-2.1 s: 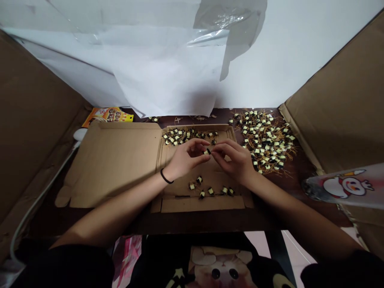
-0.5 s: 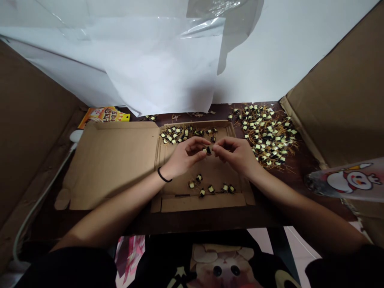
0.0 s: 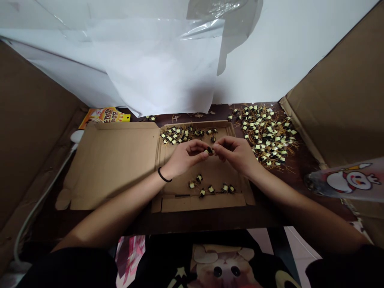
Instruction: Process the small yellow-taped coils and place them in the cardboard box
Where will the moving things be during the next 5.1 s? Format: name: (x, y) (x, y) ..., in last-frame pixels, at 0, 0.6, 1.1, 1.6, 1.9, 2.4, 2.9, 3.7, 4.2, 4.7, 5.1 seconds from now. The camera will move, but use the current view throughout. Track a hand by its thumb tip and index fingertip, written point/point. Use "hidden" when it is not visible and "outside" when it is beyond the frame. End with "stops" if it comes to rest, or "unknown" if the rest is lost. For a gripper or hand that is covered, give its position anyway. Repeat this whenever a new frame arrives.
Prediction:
left hand: (211, 155)/(209, 149) (210, 153)/(209, 151) (210, 153)/(209, 149) (211, 154)/(209, 147) (207, 153)/(205, 144) (207, 157)/(209, 141) (212, 154)/(208, 146) stops
right hand: (211, 145)/(215, 152) (211, 145)/(215, 152) (212, 145)/(216, 151) (212, 144)/(214, 148) (216, 139)/(213, 138) (209, 149)/(210, 143) (208, 152)/(208, 143) (212, 146)/(215, 149) (213, 146)/(212, 149) (214, 146)/(217, 153) (214, 146)/(219, 153)

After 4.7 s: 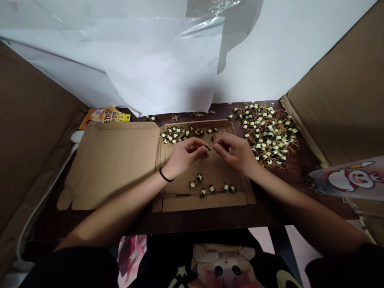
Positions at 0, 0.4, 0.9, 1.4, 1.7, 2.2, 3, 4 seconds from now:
right hand: (214, 145)/(218, 152) (215, 145)/(220, 153) (211, 148)/(214, 152) (212, 147)/(214, 151) (212, 147)/(214, 151) (210, 148)/(212, 153) (213, 149)/(211, 147) (213, 147)/(215, 151)

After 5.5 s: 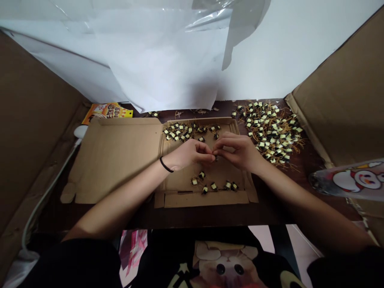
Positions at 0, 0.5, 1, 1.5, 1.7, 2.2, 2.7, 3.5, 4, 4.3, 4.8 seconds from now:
small yellow-taped coil: (215, 157) (210, 148) (208, 147) (208, 147) (208, 148) (208, 146) (209, 147) (209, 148) (208, 141) (212, 143) (213, 142)
left hand: (217, 160)/(214, 160) (213, 150)/(214, 148) (209, 146)/(211, 148) (209, 146)/(210, 149) (210, 147)/(211, 149) (210, 145)/(211, 147) (211, 146)/(211, 148) (211, 147)/(211, 149) (209, 140)/(211, 139) (213, 144)/(212, 142) (215, 145)/(215, 139)
right hand: (214, 150)/(214, 154) (219, 137)/(214, 137) (217, 146)/(208, 145) (217, 148)/(206, 146) (218, 148)/(207, 148) (218, 148)/(206, 146) (218, 149)/(207, 147) (217, 149)/(208, 148) (215, 147)/(212, 126) (212, 146)/(210, 141) (224, 137)/(215, 126)

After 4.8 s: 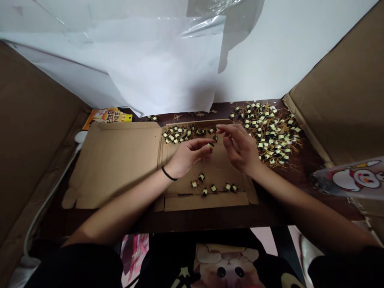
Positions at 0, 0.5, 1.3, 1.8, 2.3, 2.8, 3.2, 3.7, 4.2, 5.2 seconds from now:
small yellow-taped coil: (211, 145) (209, 148) (211, 146) (212, 147) (212, 150) (213, 150) (214, 154) (214, 157) (214, 160) (209, 152)
left hand: (213, 148)/(214, 142) (217, 151)/(213, 146) (215, 148)/(212, 146) (213, 147)/(210, 145) (216, 150)/(212, 150) (217, 149)/(213, 153) (219, 153)/(214, 158) (219, 162)/(213, 165) (218, 166)/(213, 167) (210, 150)/(211, 152)
right hand: (223, 139)/(213, 128) (216, 147)/(210, 146) (215, 146)/(213, 150) (216, 144)/(216, 149) (216, 146)/(217, 152) (218, 143)/(218, 148) (217, 147)/(215, 151) (214, 153)/(215, 157) (213, 156)/(214, 160) (218, 152)/(208, 152)

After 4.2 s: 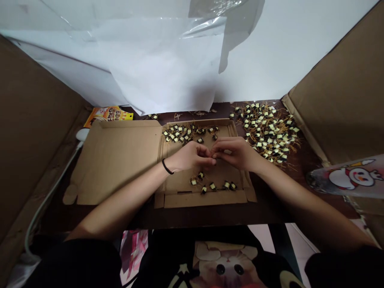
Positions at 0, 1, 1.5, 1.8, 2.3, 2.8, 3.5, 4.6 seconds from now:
small yellow-taped coil: (214, 158) (209, 150) (209, 151) (210, 150) (211, 146) (212, 147) (210, 148) (211, 143)
left hand: (218, 164)/(213, 165) (210, 148)/(211, 150) (211, 149)/(211, 151) (210, 150)/(211, 151) (211, 147)/(211, 145) (213, 145)/(209, 147) (209, 143)/(206, 148) (203, 137)/(201, 143)
right hand: (213, 154)/(213, 159) (217, 150)/(208, 150) (217, 153)/(206, 150) (217, 153)/(209, 152) (210, 151)/(206, 142) (209, 151)/(209, 146) (209, 151)/(209, 147) (211, 146)/(211, 141)

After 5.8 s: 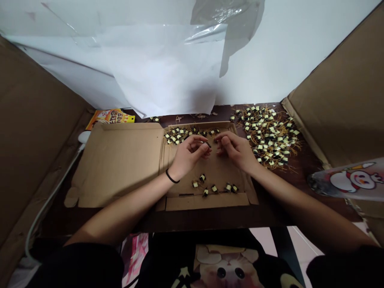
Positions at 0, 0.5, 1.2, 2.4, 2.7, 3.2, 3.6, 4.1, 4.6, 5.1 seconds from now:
small yellow-taped coil: (209, 146) (212, 147) (213, 147) (214, 151) (214, 152) (210, 146) (212, 150) stops
left hand: (211, 145)/(207, 142) (214, 148)/(208, 144) (215, 149)/(209, 144) (216, 152)/(212, 155) (217, 152)/(213, 155) (212, 144)/(207, 147) (213, 148)/(209, 148) stops
right hand: (221, 138)/(216, 144) (213, 149)/(216, 150) (214, 148)/(218, 150) (217, 148)/(219, 153) (217, 149)/(217, 155) (216, 151)/(212, 154) (218, 152)/(210, 150) (217, 155)/(209, 152) stops

